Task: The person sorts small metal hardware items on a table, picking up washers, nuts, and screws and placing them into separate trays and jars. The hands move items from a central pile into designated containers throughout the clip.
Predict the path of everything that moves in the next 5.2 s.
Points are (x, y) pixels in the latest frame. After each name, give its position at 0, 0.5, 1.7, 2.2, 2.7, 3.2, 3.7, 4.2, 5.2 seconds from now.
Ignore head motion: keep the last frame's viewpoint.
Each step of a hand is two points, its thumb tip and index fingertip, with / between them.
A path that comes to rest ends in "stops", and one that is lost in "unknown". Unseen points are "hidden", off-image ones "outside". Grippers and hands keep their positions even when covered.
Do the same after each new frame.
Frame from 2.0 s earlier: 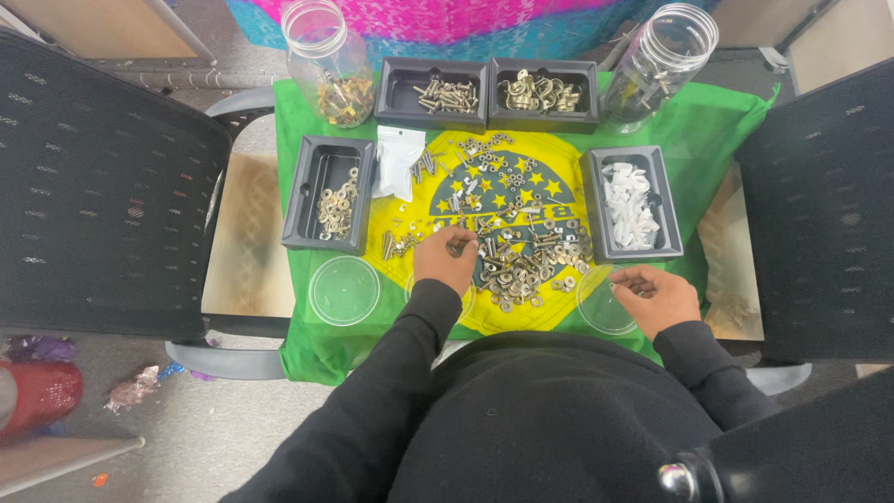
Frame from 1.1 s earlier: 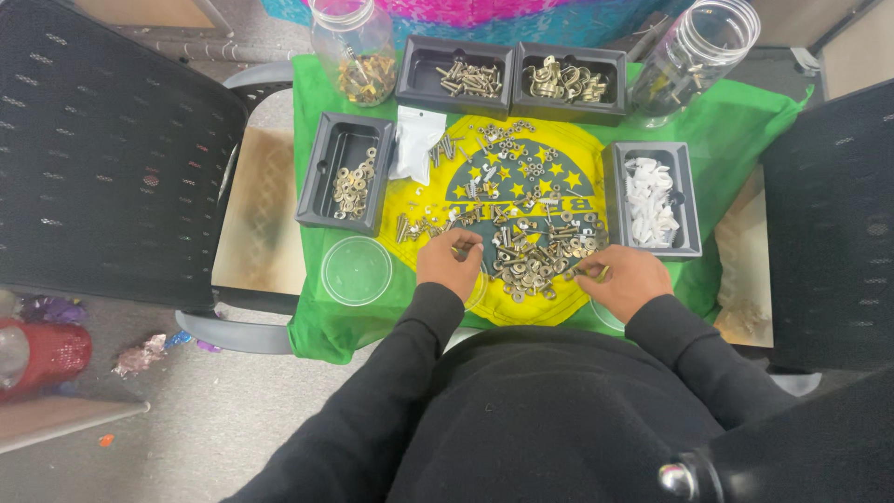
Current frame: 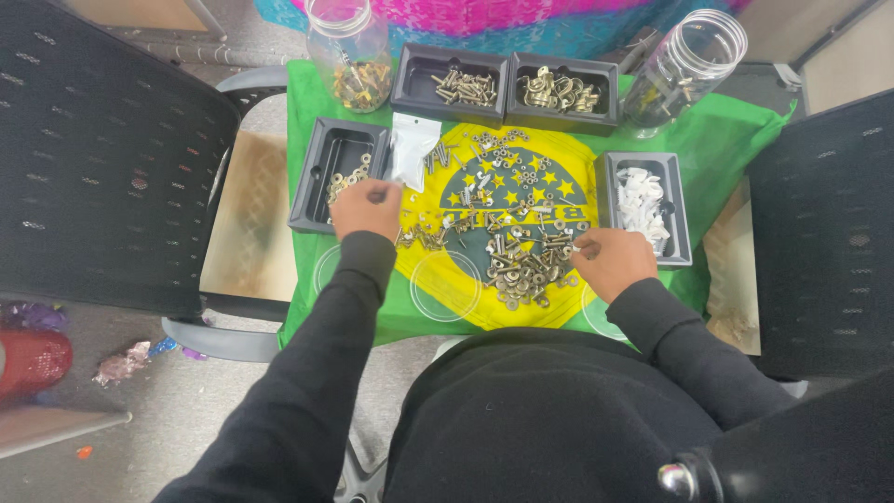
small metal washer: (395, 189) (356, 173) hidden hidden hidden hidden hidden hidden hidden
small white plastic piece: hidden hidden hidden hidden hidden hidden (570, 220) (608, 197) hidden
left hand: (395, 184)/(389, 188) (356, 170)/(348, 174) (453, 234)/(447, 238) (456, 237)/(451, 240) (458, 239)/(453, 243) (457, 242)/(451, 246) (454, 248)/(449, 250) stops
right hand: (576, 254)/(578, 245) (575, 253)/(578, 246) (641, 225)/(644, 215) (593, 241)/(591, 238) (586, 241)/(593, 238) (641, 201)/(649, 197) (576, 231)/(571, 219) (606, 203)/(608, 193) (596, 237)/(600, 225)

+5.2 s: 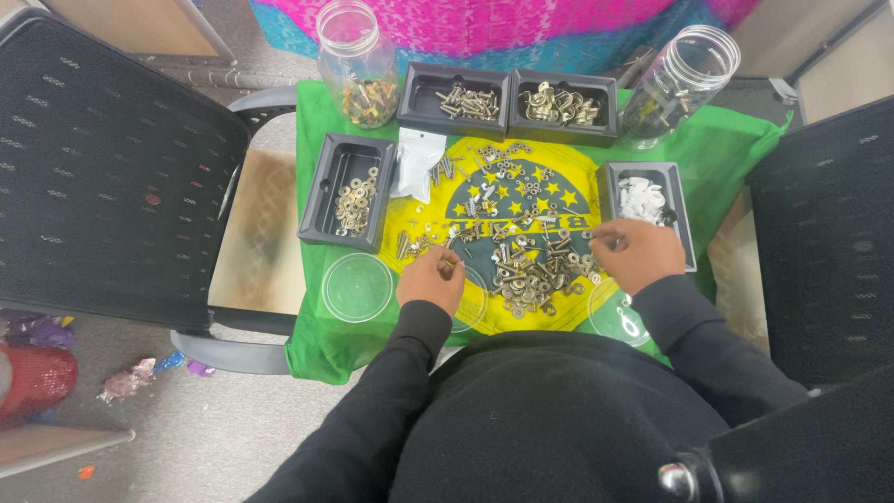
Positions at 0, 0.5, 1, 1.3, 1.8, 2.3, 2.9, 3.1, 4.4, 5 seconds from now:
small metal washer: hidden (568, 258) (537, 265) (506, 250) (329, 186) hidden hidden hidden hidden hidden
small metal washer: hidden hidden hidden hidden hidden (534, 268) (479, 232) (421, 207) hidden hidden
small metal washer: hidden hidden hidden hidden hidden hidden hidden hidden (501, 248) (360, 197)
left hand: (460, 266)/(455, 265) (460, 267)/(455, 265) (538, 271)/(529, 265) (504, 253)/(504, 250) (328, 185)/(324, 185) (410, 200)/(404, 199) (478, 236)/(472, 235) (419, 208)/(414, 207) (501, 251)/(498, 250) (362, 195)/(357, 197)
right hand: (597, 248)/(601, 237) (569, 261)/(569, 255) (536, 273)/(536, 269) (540, 274)/(541, 271) (543, 280)/(541, 266) (536, 271)/(541, 267) (543, 280)/(537, 269) (540, 288)/(533, 274) (534, 277)/(533, 264) (537, 283)/(538, 274)

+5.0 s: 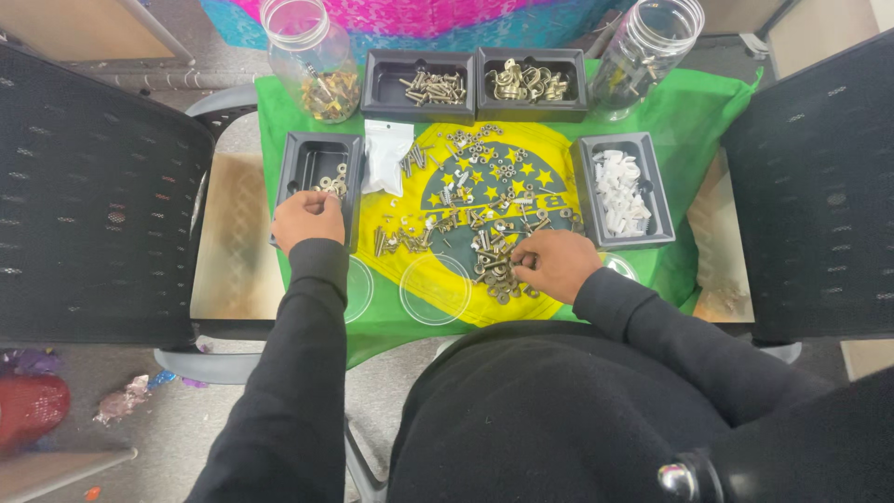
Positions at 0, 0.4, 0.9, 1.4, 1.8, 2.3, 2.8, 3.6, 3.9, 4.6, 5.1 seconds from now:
small metal washer: hidden (513, 257) (497, 252) (497, 252) (390, 210) hidden hidden hidden hidden hidden hidden
small metal washer: hidden hidden hidden hidden (502, 248) (498, 249) (490, 249) (321, 196) hidden hidden hidden
left hand: (332, 196)/(326, 198) (348, 198)/(341, 194) (494, 257)/(487, 255) (493, 256)/(489, 255) (389, 209)/(384, 213) (346, 203)/(335, 204) (486, 251)/(480, 251) (324, 198)/(317, 196) (390, 217)/(382, 213) (482, 220)/(475, 217) (518, 229)/(512, 225)
right hand: (518, 271)/(519, 262) (518, 264)/(517, 258) (507, 251)/(502, 249) (508, 252)/(504, 249) (506, 251)/(504, 250) (504, 251)/(502, 252) (501, 252)/(494, 250) (519, 275)/(520, 260) (518, 273)/(516, 267) (524, 273)/(526, 262) (530, 259)/(536, 247)

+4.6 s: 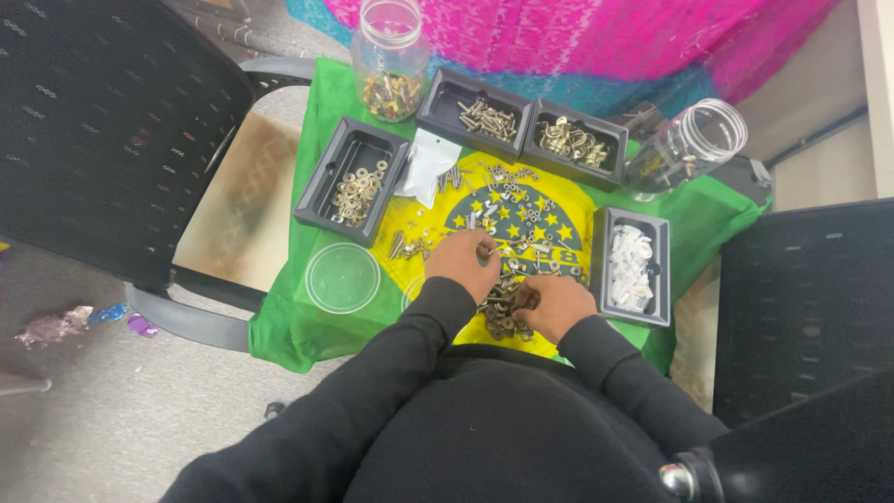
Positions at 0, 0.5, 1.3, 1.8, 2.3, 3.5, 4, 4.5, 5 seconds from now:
small metal washer: hidden (528, 277) (496, 253) (401, 179) (367, 174) hidden hidden hidden hidden
left hand: (495, 254)/(490, 249) (526, 273)/(520, 268) (495, 255)/(491, 253) (401, 177)/(393, 178) (366, 174)/(358, 174) (475, 255)/(474, 242) stops
right hand: (518, 315)/(522, 306) (527, 304)/(535, 295) (538, 298)/(543, 287) (537, 292)/(540, 285) (544, 290)/(546, 282) (536, 300)/(543, 280) stops

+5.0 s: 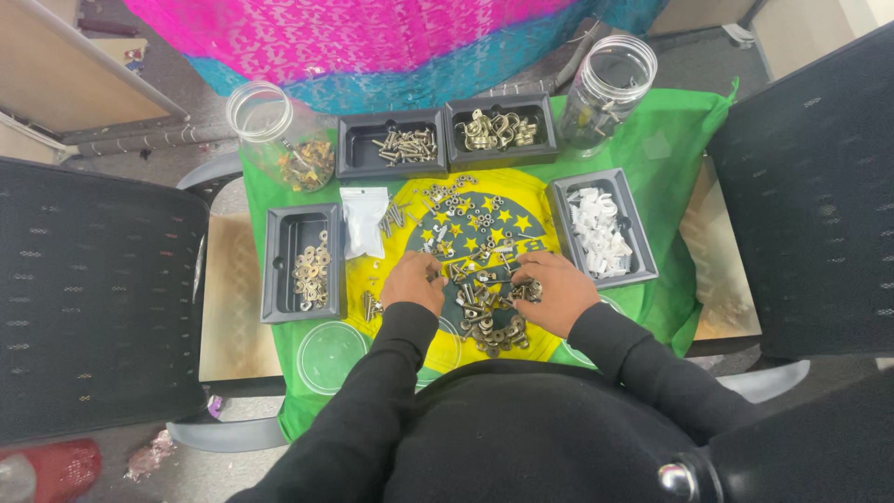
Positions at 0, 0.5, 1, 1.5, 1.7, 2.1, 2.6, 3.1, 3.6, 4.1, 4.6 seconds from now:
silver screw: hidden hidden hidden hidden hidden hidden hidden (447, 273) (437, 229) (406, 128) hidden
left hand: (442, 282)/(435, 270) (444, 279)/(437, 268) (445, 281)/(438, 269) (443, 280)/(440, 269) (444, 280)/(441, 271) (445, 280)/(440, 271) (444, 281)/(441, 272) (445, 282)/(442, 273) (437, 232)/(433, 233) (391, 129)/(401, 138) (425, 213)/(419, 209)

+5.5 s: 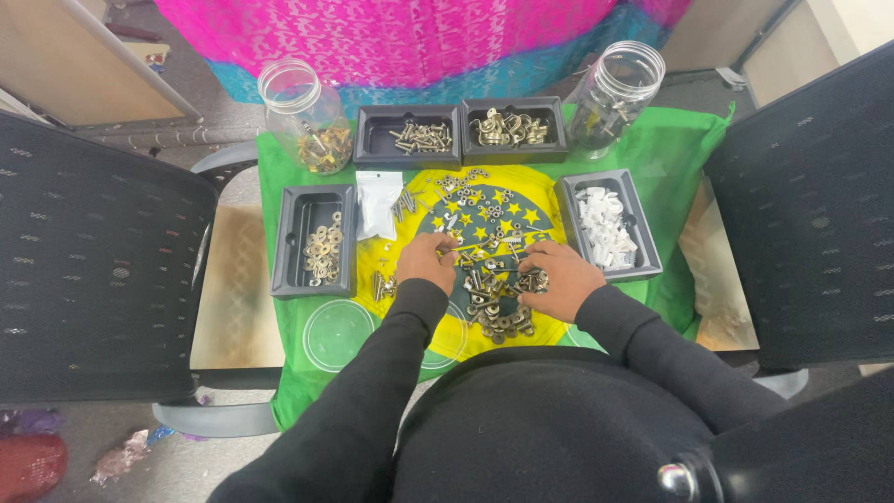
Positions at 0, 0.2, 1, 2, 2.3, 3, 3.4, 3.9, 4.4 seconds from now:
silver screw: (455, 250) (456, 239) (416, 127) hidden hidden hidden hidden hidden hidden
silver screw: hidden hidden hidden hidden (526, 283) (521, 273) (515, 259) (448, 182) hidden
left hand: (453, 255)/(452, 246) (454, 241)/(450, 239) (412, 127)/(415, 137) (498, 294)/(491, 256) (483, 290)/(476, 257) (506, 282)/(494, 257) (513, 265)/(514, 263) (441, 183)/(442, 184) (411, 155)/(409, 147)
right hand: (524, 301)/(525, 272) (525, 300)/(526, 272) (526, 298)/(526, 270) (529, 295)/(529, 272) (528, 293)/(533, 278) (524, 280)/(530, 269) (523, 265)/(522, 254) (533, 264)/(533, 255) (531, 251)/(526, 234)

